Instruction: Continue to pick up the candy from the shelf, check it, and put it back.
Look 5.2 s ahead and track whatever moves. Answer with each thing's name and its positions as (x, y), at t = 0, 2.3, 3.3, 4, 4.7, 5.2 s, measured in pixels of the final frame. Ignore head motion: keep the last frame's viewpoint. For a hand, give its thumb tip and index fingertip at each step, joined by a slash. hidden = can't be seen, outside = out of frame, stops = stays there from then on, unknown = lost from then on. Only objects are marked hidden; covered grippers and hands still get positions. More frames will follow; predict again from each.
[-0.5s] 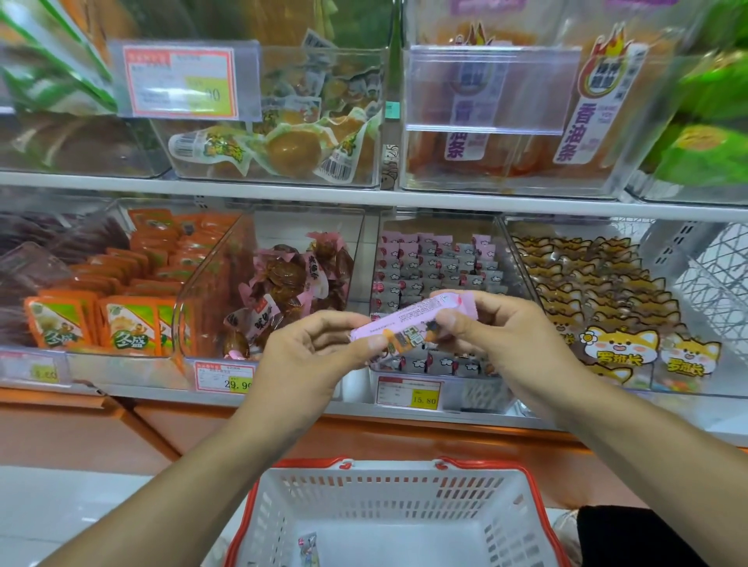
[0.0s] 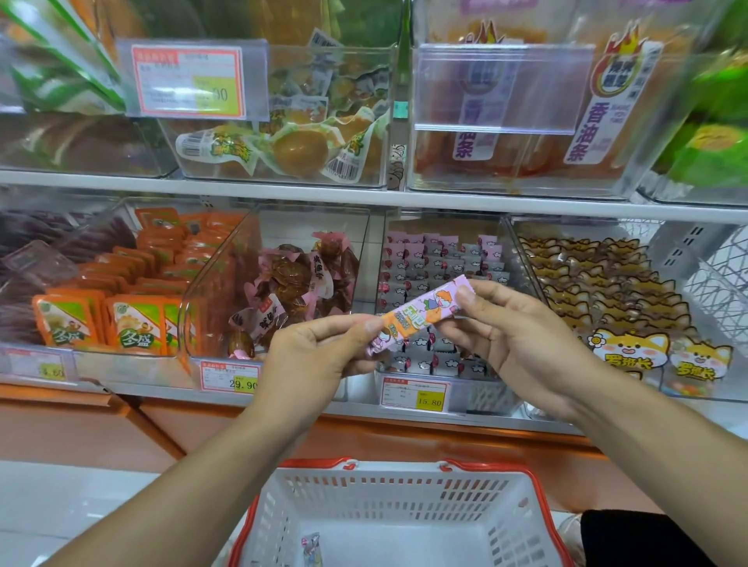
pink wrapped candy bar: hidden hidden (461, 253) (403, 334) (408, 345) (418, 347)
left hand: (377, 319)/(381, 313) (470, 386)/(461, 328) (430, 328)/(391, 264) (369, 343)/(365, 326) (384, 336)/(381, 340) (387, 330)/(387, 359)
right hand: (463, 295)/(446, 290) (502, 250)/(494, 241) (494, 273)/(468, 242) (438, 330)/(432, 307) (434, 376)/(418, 325) (454, 338)/(437, 318)

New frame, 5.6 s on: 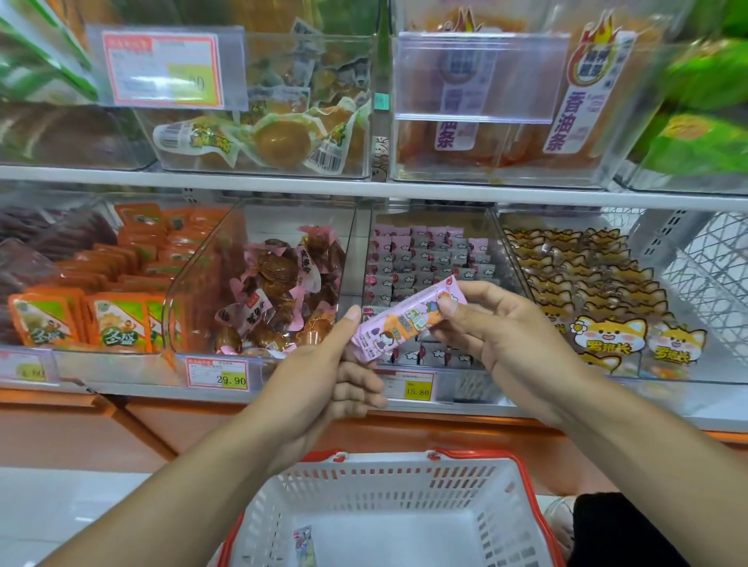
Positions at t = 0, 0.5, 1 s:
pink wrapped candy bar: (408, 318) (502, 214) hidden
left hand: (362, 310)/(370, 360) (439, 375)/(443, 330) (448, 380)/(448, 321)
right hand: (446, 301)/(436, 293) (504, 222)/(498, 229) (490, 244)/(480, 230)

